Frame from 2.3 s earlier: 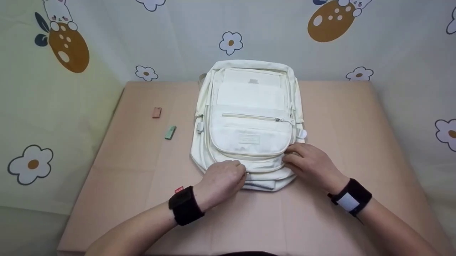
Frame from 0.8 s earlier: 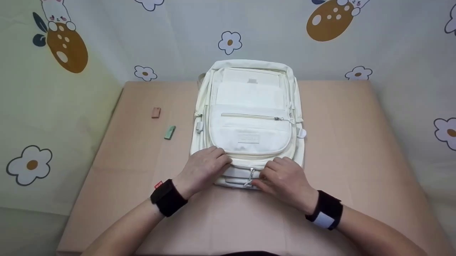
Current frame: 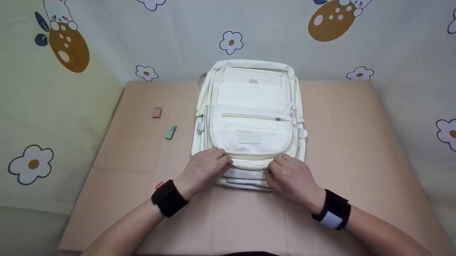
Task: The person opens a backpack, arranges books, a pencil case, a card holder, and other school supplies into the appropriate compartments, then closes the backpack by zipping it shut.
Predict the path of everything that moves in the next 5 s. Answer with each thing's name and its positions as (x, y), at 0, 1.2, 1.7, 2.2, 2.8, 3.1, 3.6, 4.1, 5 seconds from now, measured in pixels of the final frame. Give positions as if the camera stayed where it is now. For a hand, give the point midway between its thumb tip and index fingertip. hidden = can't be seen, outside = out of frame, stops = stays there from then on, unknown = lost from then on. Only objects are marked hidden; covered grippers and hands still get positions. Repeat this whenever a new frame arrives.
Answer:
left hand: (227, 165) (252, 169) (251, 168) (251, 168) (282, 170) (282, 165) stops
right hand: (269, 174) (283, 175) (291, 171) (301, 157) (297, 158) (298, 159) (299, 154) (300, 135) (299, 132)

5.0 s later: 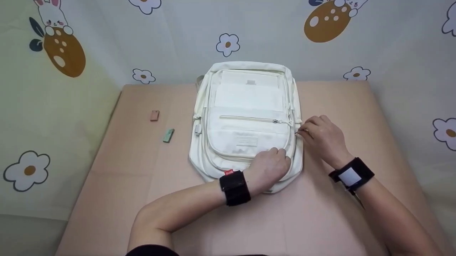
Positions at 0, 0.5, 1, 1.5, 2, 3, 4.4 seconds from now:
left hand: (277, 165) (277, 165) (277, 165) (276, 166) (275, 166) (269, 144) (258, 153)
right hand: (297, 133) (297, 119) (294, 110) (294, 111) (289, 118) (293, 123) (292, 137)

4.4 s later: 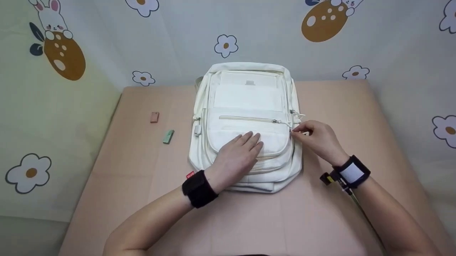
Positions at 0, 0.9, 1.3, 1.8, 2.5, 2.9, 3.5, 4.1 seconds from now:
left hand: (257, 153) (253, 152) (253, 153) (235, 151) (227, 150) stops
right hand: (291, 136) (288, 155) (281, 162) (283, 160) (273, 166) (250, 167) (246, 166) (275, 157)

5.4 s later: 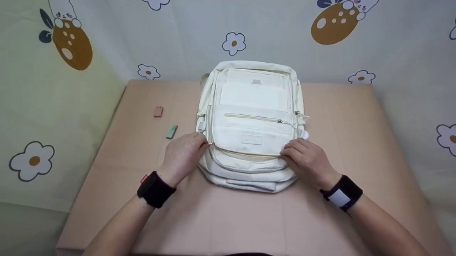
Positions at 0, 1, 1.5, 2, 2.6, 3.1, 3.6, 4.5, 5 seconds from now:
green eraser: (172, 132) (172, 132) (172, 132) (172, 132) (172, 132) (172, 132) (172, 132) (174, 128) (184, 121)
left hand: (206, 148) (207, 148) (204, 131) (207, 112) (215, 111) (233, 122) (233, 101) (169, 133) (182, 125)
right hand: (279, 157) (247, 157) (249, 158) (249, 158) (252, 156) (259, 134) (286, 111) (291, 106) (290, 106)

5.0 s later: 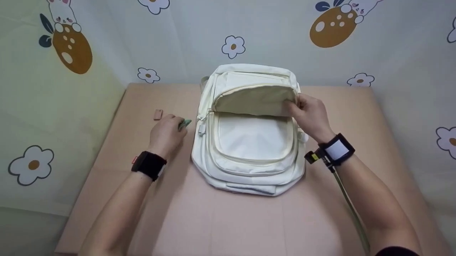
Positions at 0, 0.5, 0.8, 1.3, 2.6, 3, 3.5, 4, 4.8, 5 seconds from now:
green eraser: (184, 124) (236, 124) (249, 123) (247, 124) (247, 124) (247, 124) (247, 124) (247, 124) hidden hidden
pink eraser: (158, 114) (158, 114) (158, 114) (158, 114) (187, 115) (248, 135) (255, 138) (254, 138) hidden hidden
left hand: (181, 128) (231, 126) (244, 128) (210, 120) (182, 119) (240, 138) (248, 143) (235, 108) (232, 151) (230, 156)
right hand: (289, 109) (287, 106) (286, 106) (287, 106) (284, 105) (284, 105) (286, 107) (283, 111) (272, 154) (269, 159)

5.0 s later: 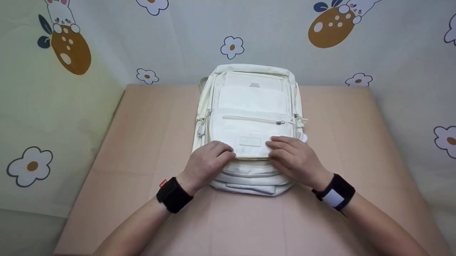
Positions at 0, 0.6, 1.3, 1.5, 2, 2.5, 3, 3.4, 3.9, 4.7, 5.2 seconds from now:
left hand: (229, 157) (208, 123) (207, 116) (207, 115) (206, 115) (204, 124) (205, 136) (204, 137) (204, 138) (218, 162) (218, 162)
right hand: (269, 159) (266, 161) (252, 148) (239, 141) (217, 142) (218, 142) (218, 142) (242, 150) (256, 157) (256, 158) (272, 157)

